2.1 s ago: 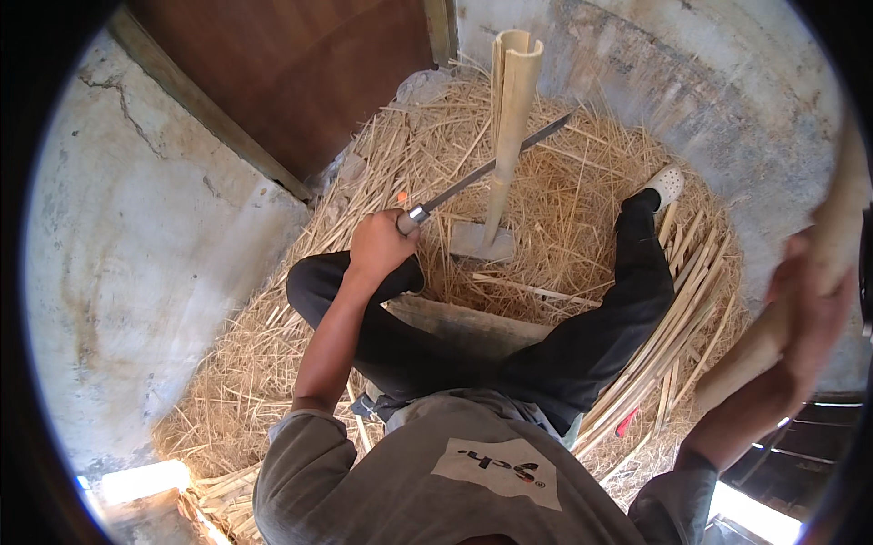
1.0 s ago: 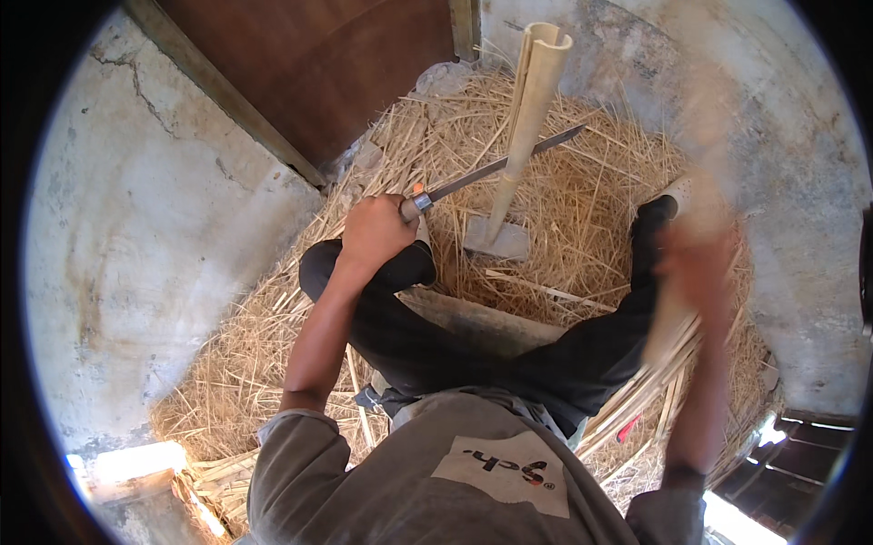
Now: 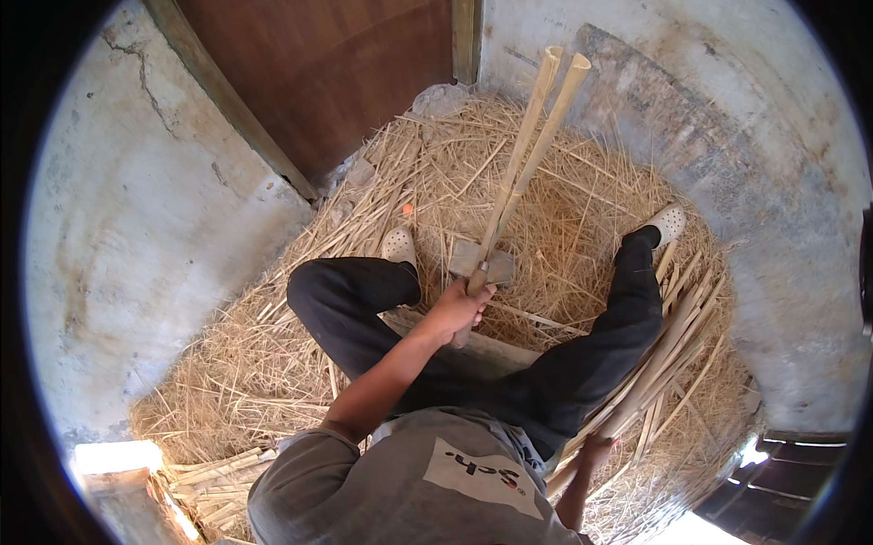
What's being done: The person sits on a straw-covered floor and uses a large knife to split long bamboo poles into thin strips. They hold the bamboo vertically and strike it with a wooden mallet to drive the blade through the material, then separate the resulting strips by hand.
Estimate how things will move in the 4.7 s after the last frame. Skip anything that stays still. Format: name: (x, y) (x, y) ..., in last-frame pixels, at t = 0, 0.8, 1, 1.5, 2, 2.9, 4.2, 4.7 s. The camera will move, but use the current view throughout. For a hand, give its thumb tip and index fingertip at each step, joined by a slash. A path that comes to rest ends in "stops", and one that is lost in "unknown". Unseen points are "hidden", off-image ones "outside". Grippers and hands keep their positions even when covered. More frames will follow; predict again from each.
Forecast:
large knife with wooden handle: (479, 272) (498, 287) (495, 281) (493, 256) (492, 255) (491, 294) (496, 298) (488, 290)
long wooden mallet stick: (655, 371) (675, 316) stops
bamboo pole piece: (522, 170) (506, 179) (500, 189) (506, 161) (495, 160) (477, 148) (493, 155) (424, 199)
left hand: (492, 285)/(485, 294) (498, 265)/(459, 220) (566, 162)/(527, 101) (533, 101)/(528, 71) (537, 89)/(522, 62) (497, 44)/(491, 37) (544, 87)/(441, 0) (444, 135)/(345, 101)
right hand: (591, 432)/(607, 435) (491, 325)/(489, 323) (487, 321)/(489, 326) (482, 323)/(491, 326) (478, 292)/(486, 297) (485, 319)/(490, 324) (498, 311)/(507, 307) (496, 313)/(504, 319)

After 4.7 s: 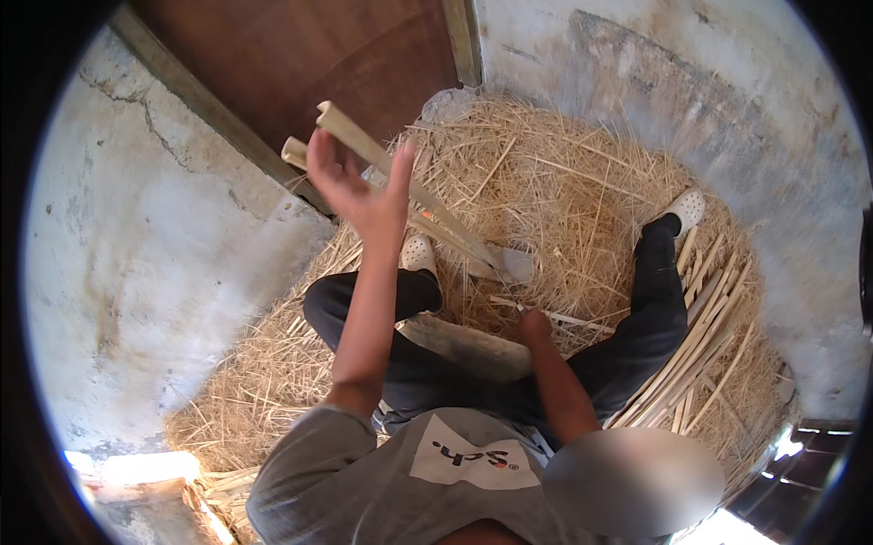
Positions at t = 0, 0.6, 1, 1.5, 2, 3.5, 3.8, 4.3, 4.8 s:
large knife with wooden handle: (510, 292) (509, 286) (507, 246) (533, 236) (562, 119) (510, 122) (512, 112) (496, 140) (492, 138)
bamboo pole piece: (409, 214) (405, 180) (416, 176) (425, 143) (482, 145) (476, 145) (478, 144) (486, 143) (473, 141)
left hand: (420, 150)/(325, 130) (359, 111)/(374, 110) (378, 116)/(394, 119) (396, 78)/(425, 89) (465, 120)/(508, 129) (444, 119)/(499, 141) (445, 120)/(499, 141) (453, 122)/(500, 152) (440, 122)/(489, 148)
right hand: (519, 315)/(528, 319) (514, 322)/(516, 326) (511, 299)/(517, 300) (524, 294)/(529, 298) (541, 289)/(555, 282) (508, 278)/(520, 269) (510, 277)/(524, 265) (509, 280)/(523, 268) (522, 294)/(534, 276)

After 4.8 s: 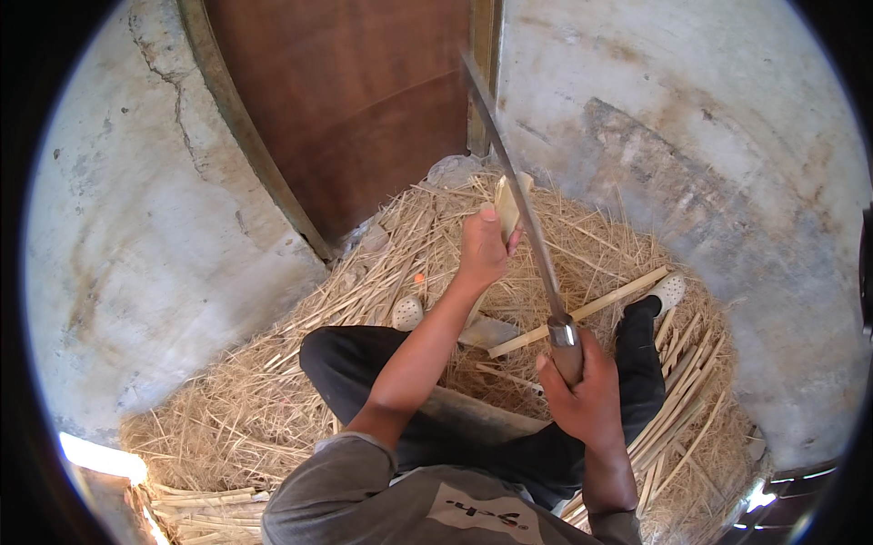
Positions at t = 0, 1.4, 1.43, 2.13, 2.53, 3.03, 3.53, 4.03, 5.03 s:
large knife with wooden handle: (532, 229) (535, 221) (535, 221) (540, 219) (575, 193) (546, 229) (603, 246) (550, 325) (498, 320)
bamboo pole piece: (506, 225) (512, 227) (512, 227) (514, 230) (529, 193) (522, 240) (550, 274) (516, 272) (503, 278)
left hand: (484, 204)/(515, 232) (498, 211)/(522, 233) (498, 211)/(522, 233) (498, 214)/(522, 237) (510, 172)/(542, 210) (517, 244)/(535, 242) (712, 97)/outside (544, 227)/(546, 176) (555, 220)/(556, 220)
right hand: (542, 365)/(552, 351) (536, 354)/(549, 337) (535, 355)/(548, 337) (537, 356)/(549, 344) (558, 352)/(568, 336) (552, 375)/(559, 351) (623, 383)/(625, 363) (577, 377)/(579, 370) (478, 389)/(486, 394)

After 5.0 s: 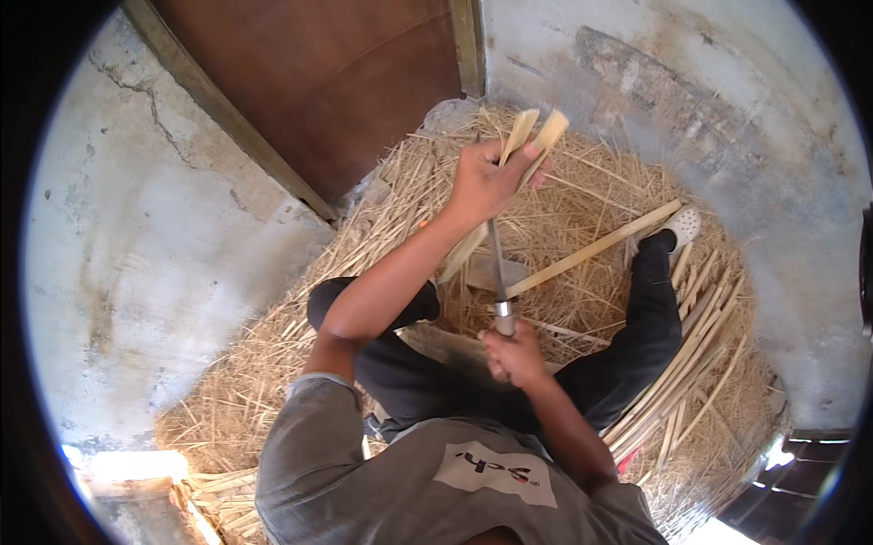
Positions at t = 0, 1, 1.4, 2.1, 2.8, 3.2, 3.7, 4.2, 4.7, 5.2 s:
large knife with wooden handle: (496, 259) (538, 264) (538, 265) (535, 235) (536, 255) (534, 247) (549, 235) (584, 179) (529, 226) (557, 233)
bamboo pole piece: (488, 211) (513, 202) (511, 200) (533, 189) (527, 192) (507, 192) (549, 194) (574, 135) (520, 187) (553, 167)
left hand: (536, 144)/(541, 145) (535, 129)/(536, 125) (523, 127)/(534, 146) (516, 162)/(475, 131) (520, 182)/(482, 115) (556, 117)/(544, 105) (506, 210)/(366, 122) (475, 298)/(451, 266) (458, 276)/(427, 245) (461, 286)/(427, 250)
right hand: (482, 333)/(491, 339) (532, 324)/(543, 329) (535, 324)/(548, 328) (545, 308)/(556, 309) (545, 319)/(553, 318) (543, 309)/(550, 311) (570, 316)/(573, 321) (578, 281)/(584, 292) (541, 308)/(548, 301) (559, 311)/(564, 306)

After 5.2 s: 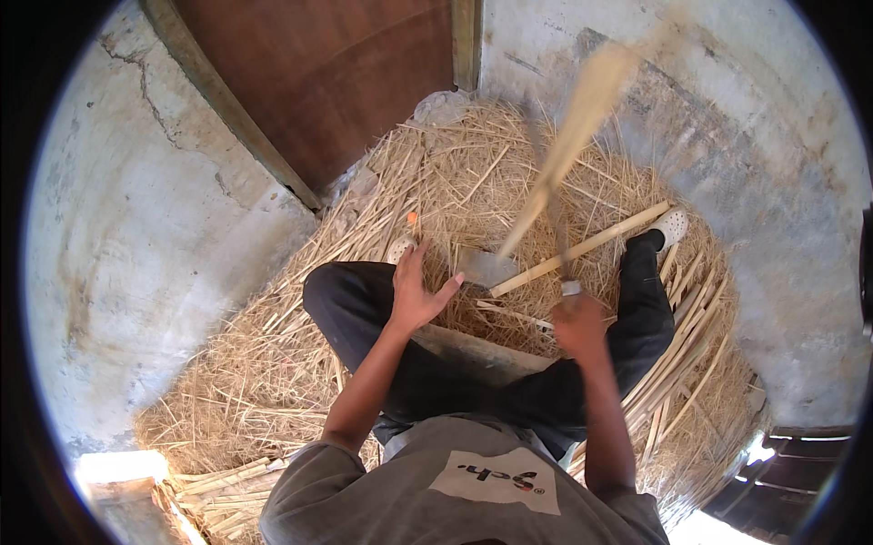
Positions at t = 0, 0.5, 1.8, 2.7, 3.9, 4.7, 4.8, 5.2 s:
large knife with wooden handle: (558, 229) (548, 201) (543, 242) (519, 260) (501, 269) (502, 286) (502, 284) (502, 316)
bamboo pole piece: (557, 163) (541, 166) (553, 198) (512, 197) (510, 182) (543, 126) (564, 109) (659, 112)
left hand: (457, 279)/(423, 242) (520, 167)/(454, 92) (430, 256)/(421, 248) (552, 139)/(553, 139) (535, 133)/(527, 119) outside outside outside
right hand: (559, 307)/(563, 301) (552, 302)/(557, 295) (531, 314)/(537, 316) (513, 309)/(517, 314) (502, 324)/(501, 328) (507, 330)/(512, 330) (504, 328)/(505, 329) (512, 353)/(519, 351)

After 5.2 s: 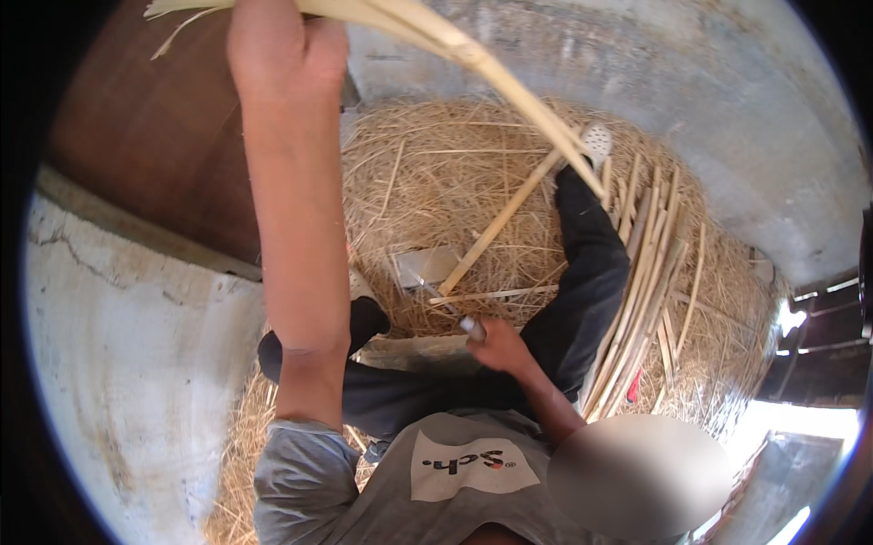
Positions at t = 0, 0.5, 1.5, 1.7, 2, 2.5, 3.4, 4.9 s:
large knife with wooden handle: (450, 307) (527, 376) (599, 324) (607, 322) (597, 304) (555, 200) (478, 132) (455, 216)
bamboo pole piece: (457, 52) (739, 268) (653, 313) stops
split bamboo half: (501, 221) (501, 221) (533, 199) (526, 177) (449, 105) (421, 187) (444, 172) (392, 183)
left hand: outside (772, 139)/(741, 141) (509, 240)/(499, 220) (505, 227)/(491, 214) (470, 193)/(450, 185) (443, 210)/(442, 209) (461, 203)/(454, 192) (414, 91)/(379, 50)
right hand: (472, 339)/(480, 334) (535, 410)/(540, 409) (561, 397)/(565, 397) (561, 398)/(565, 396) (564, 384)/(571, 384) (547, 347)/(555, 350) (499, 322)/(520, 304) (506, 277)/(522, 278)

